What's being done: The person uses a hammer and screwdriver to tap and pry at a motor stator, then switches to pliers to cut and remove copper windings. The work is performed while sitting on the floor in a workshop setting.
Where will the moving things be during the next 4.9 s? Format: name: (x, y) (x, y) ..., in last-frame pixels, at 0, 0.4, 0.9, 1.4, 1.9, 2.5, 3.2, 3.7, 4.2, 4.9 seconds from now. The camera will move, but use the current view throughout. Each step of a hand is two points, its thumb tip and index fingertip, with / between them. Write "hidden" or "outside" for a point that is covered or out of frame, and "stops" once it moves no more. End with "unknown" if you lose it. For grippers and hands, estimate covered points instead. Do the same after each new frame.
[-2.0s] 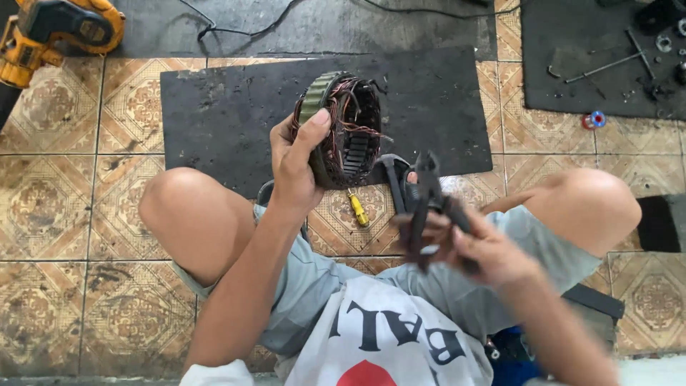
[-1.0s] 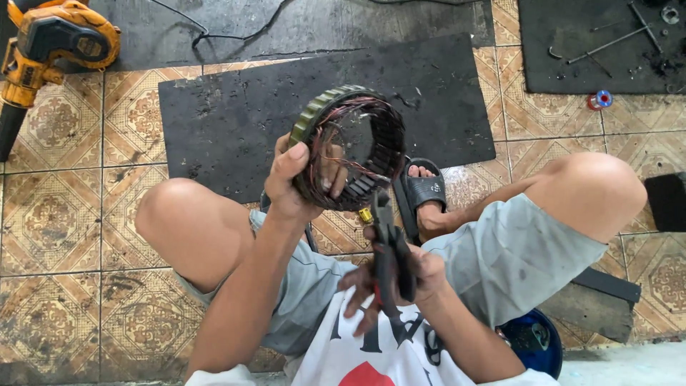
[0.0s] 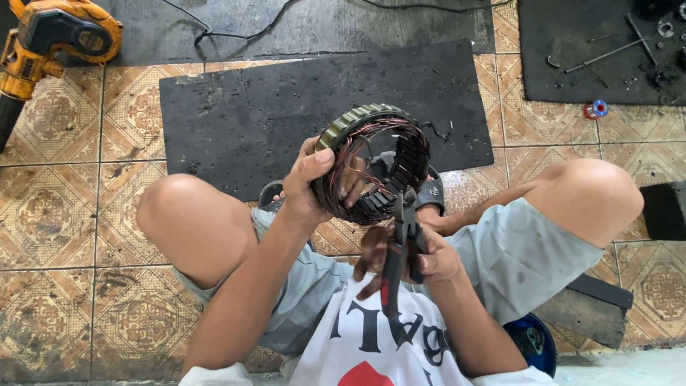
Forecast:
ring-shaped motor stator with copper windings: (372, 163) (371, 161) (376, 167) (358, 153) (334, 145) (366, 158) (362, 162) (363, 163) (363, 161) (342, 145)
cutting pliers with black and red handles: (404, 243) (409, 241) (403, 248) (450, 161) (426, 181) (380, 253) (382, 248) (382, 247) (391, 243) (420, 131)
left hand: (329, 156)/(339, 168) (332, 151)/(339, 165) (353, 152)/(352, 171) (355, 139)/(363, 142) (316, 130)/(325, 142) (318, 149)/(319, 177) (310, 157)/(319, 173) (310, 156)/(320, 171) (317, 151)/(329, 166) (320, 112)/(339, 113)
right hand: (420, 266)/(386, 235) (471, 269)/(391, 225) (416, 302)/(385, 254) (497, 179)/(451, 148) (440, 203)/(409, 160) (398, 278)/(353, 248) (396, 277)/(354, 240) (395, 277)/(351, 242) (412, 277)/(363, 251) (448, 149)/(418, 116)

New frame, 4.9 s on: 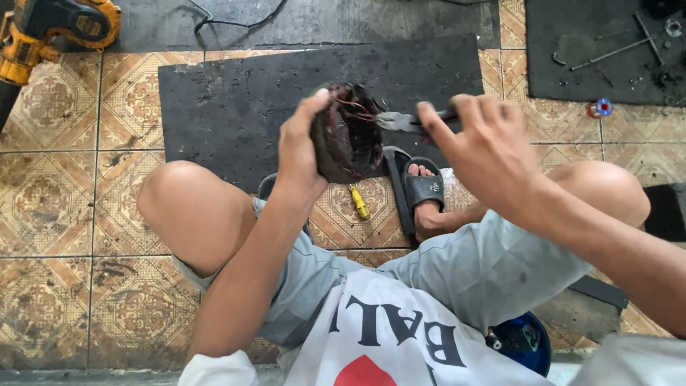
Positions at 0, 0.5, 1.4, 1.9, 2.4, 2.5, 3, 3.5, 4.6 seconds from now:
ring-shaped motor stator with copper windings: (347, 133) (348, 130) (364, 142) (364, 143) (368, 142) (368, 145) (359, 143) (334, 125) (364, 151)
cutting pliers with black and red handles: (427, 121) (403, 230) (400, 227) (391, 231) (408, 225) (402, 227) (442, 162) (413, 220) (411, 198)
left hand: (327, 98)/(345, 101) (296, 103)/(312, 144) (317, 127)/(331, 143) (321, 128)/(329, 145) (330, 128)/(335, 145) (334, 125)/(336, 143) (353, 121)/(362, 131) (300, 110)/(308, 136) (354, 132)/(353, 147)
right hand: (455, 140)/(425, 106) (418, 254)/(373, 209) (403, 251)/(373, 212) (393, 253)/(365, 216) (419, 257)/(379, 219) (429, 287)/(376, 220) (473, 192)/(440, 150) (406, 242)/(379, 206) (423, 218)/(402, 186)

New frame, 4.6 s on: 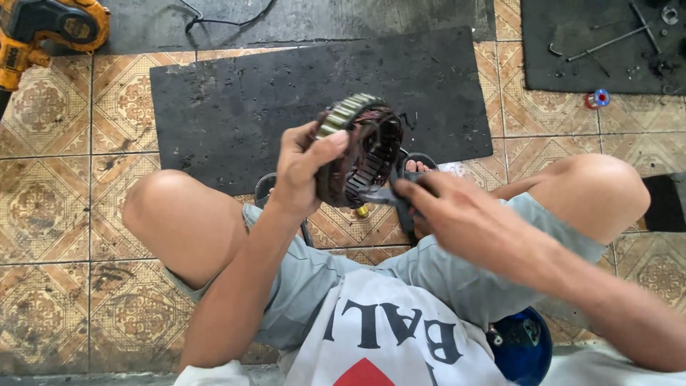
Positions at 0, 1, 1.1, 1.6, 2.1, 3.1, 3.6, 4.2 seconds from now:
ring-shaped motor stator with copper windings: (358, 149) (352, 134) (354, 135) (362, 143) (357, 144) (347, 133) (350, 133) (356, 138)
cutting pliers with black and red handles: (407, 195) (375, 241) (370, 240) (375, 236) (432, 176) (357, 241) (356, 238) (355, 235)
left hand: (347, 130)/(347, 144) (287, 118)/(307, 152) (290, 119)/(310, 153) (306, 125)/(318, 160) (350, 132)/(357, 135) (283, 119)/(303, 154) (288, 120)/(306, 154) (296, 126)/(310, 162)
right hand: (420, 215)/(398, 183) (389, 262)/(340, 224) (386, 264)/(337, 227) (380, 271)/(347, 237) (461, 184)/(423, 158) (363, 262)/(329, 231) stops

